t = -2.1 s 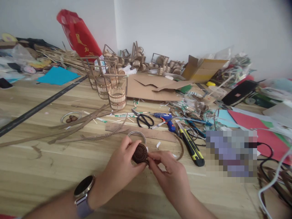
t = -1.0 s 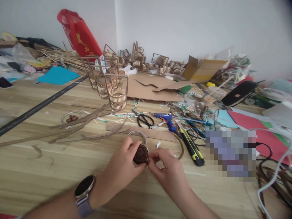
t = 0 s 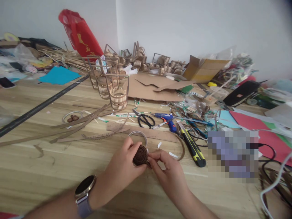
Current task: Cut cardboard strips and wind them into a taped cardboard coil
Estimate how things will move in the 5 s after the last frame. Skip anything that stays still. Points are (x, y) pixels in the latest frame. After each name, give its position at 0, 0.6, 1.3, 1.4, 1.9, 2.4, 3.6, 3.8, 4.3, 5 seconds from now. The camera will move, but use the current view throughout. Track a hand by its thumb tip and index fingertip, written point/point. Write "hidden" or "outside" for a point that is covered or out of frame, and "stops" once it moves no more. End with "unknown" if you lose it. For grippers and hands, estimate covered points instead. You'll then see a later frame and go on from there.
left hand: (139, 161)/(142, 152) (140, 159)/(143, 149) (139, 160)/(143, 147) (139, 161)/(143, 147) (139, 159)/(142, 147) (139, 160)/(142, 149) (137, 159)/(140, 144) (137, 160)/(141, 145) (139, 161)/(142, 150) (138, 160)/(141, 149)

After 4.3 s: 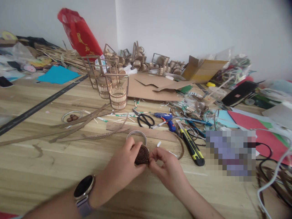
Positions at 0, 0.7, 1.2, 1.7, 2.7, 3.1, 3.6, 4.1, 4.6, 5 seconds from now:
brown cardboard coil: (142, 155) (140, 154) (141, 156) (141, 156) (141, 157) (144, 156) (146, 159) stops
left hand: (139, 160)/(142, 149) (137, 160)/(141, 148) (138, 161)/(140, 151) (137, 161)/(141, 148) (138, 163)/(142, 150) (138, 160)/(145, 146) (141, 160)/(147, 147) stops
right hand: (152, 160)/(151, 164) (150, 156)/(148, 160) (148, 158)/(148, 161) (149, 158)/(148, 161) (149, 159)/(150, 161) (150, 154)/(152, 158) (150, 155)/(156, 161) (151, 157)/(156, 162) (149, 155)/(155, 162) (149, 155)/(155, 162)

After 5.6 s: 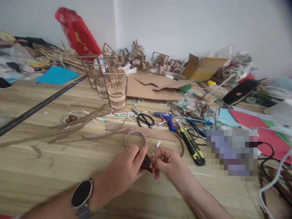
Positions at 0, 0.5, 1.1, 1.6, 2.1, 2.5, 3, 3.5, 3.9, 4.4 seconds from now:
brown cardboard coil: (146, 162) (144, 157) (145, 157) (148, 158) (138, 149) (138, 150) (139, 150) (142, 153) (143, 155) (143, 156)
white tape backing scrap: (153, 156) hidden hidden hidden (161, 142) (167, 139) hidden hidden hidden hidden
left hand: (140, 165)/(146, 149) (138, 161)/(145, 146) (140, 157)/(145, 145) (138, 158)/(149, 147) (140, 156)/(141, 138) (142, 159)/(142, 139) (144, 160)/(143, 140) (144, 162)/(147, 143) (143, 163)/(147, 144) (148, 169)/(149, 146)
right hand: (152, 161)/(154, 163) (149, 155)/(152, 159) (148, 154)/(152, 161) (154, 158)/(158, 164) (164, 142)/(167, 146) (170, 140)/(171, 143) (161, 152)/(161, 152) (157, 158)/(154, 164) (155, 157)/(153, 163) (150, 159)/(157, 166)

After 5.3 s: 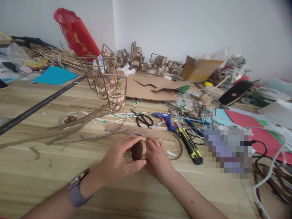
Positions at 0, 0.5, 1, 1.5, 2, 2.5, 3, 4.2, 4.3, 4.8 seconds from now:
brown cardboard coil: (139, 151) (129, 141) (132, 146) (146, 165) (139, 158) (142, 163) (142, 157) stops
thin tape roll: (137, 137) (139, 146) stops
corrugated cardboard strip: (107, 135) (108, 135) (119, 134) (149, 143) (177, 132) (189, 146) (192, 143) (196, 152) stops
left hand: (143, 159)/(146, 141) (135, 145)/(135, 139) (133, 151)/(135, 139) (142, 173)/(150, 157) (140, 165)/(143, 149) (153, 179)/(153, 159) (149, 168)/(151, 147) (149, 164)/(153, 143) stops
right hand: (141, 154)/(137, 152) (145, 154)/(141, 154) (150, 148)/(146, 147) (160, 139)/(155, 141) (177, 130)/(173, 128) (152, 145)/(151, 145) (163, 142)/(165, 140) (155, 152)/(157, 153) (154, 153)/(157, 154) (152, 153)/(154, 153)

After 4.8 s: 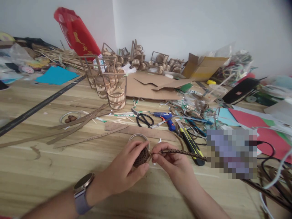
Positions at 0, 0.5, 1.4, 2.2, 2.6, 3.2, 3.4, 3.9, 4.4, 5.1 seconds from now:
brown cardboard coil: (141, 157) (142, 159) (141, 167) (142, 165) (141, 161) (140, 165) (140, 170) (141, 158) (142, 154) (141, 159)
corrugated cardboard strip: (197, 156) (176, 128) (164, 126) (163, 124) (163, 122) (165, 125) (165, 128) (168, 131) stops
left hand: (148, 166)/(152, 144) (144, 163)/(151, 145) (142, 170)/(149, 158) (142, 173)/(149, 155) (145, 172)/(148, 149) (140, 172)/(148, 158) (141, 176)/(148, 162) (140, 165)/(147, 150) (144, 162)/(147, 144) (140, 161)/(146, 151)
right hand: (152, 155)/(154, 154) (149, 153)/(149, 152) (146, 157)/(151, 168) (147, 155)/(155, 167) (146, 154)/(154, 167) (146, 160)/(153, 172) (143, 163)/(154, 174) (145, 155)/(152, 167) (146, 152)/(153, 164) (142, 157)/(152, 168)

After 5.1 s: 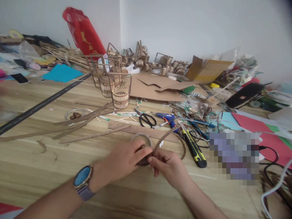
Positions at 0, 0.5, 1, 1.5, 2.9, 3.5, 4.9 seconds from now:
brown cardboard coil: (143, 158) (144, 149) (145, 151) (143, 150) (137, 173) (137, 164) (141, 157)
thin tape roll: (141, 144) (141, 144) (141, 144) (141, 144) (142, 142) (141, 135) (137, 136)
corrugated cardboard strip: (170, 131) (171, 145) (169, 147) (166, 151) (156, 197) (163, 185) (170, 175)
left hand: (142, 160)/(149, 151) (142, 153)/(144, 137) (141, 155)/(149, 140) (145, 157)/(151, 143) (133, 192)/(147, 168) (136, 179)/(147, 155) (145, 178)/(149, 149)
right hand: (145, 156)/(155, 167) (145, 153)/(153, 169) (149, 153)/(153, 166) (148, 156)/(156, 171) (154, 149)/(148, 147) (165, 140)/(164, 134) (173, 135)/(171, 137)

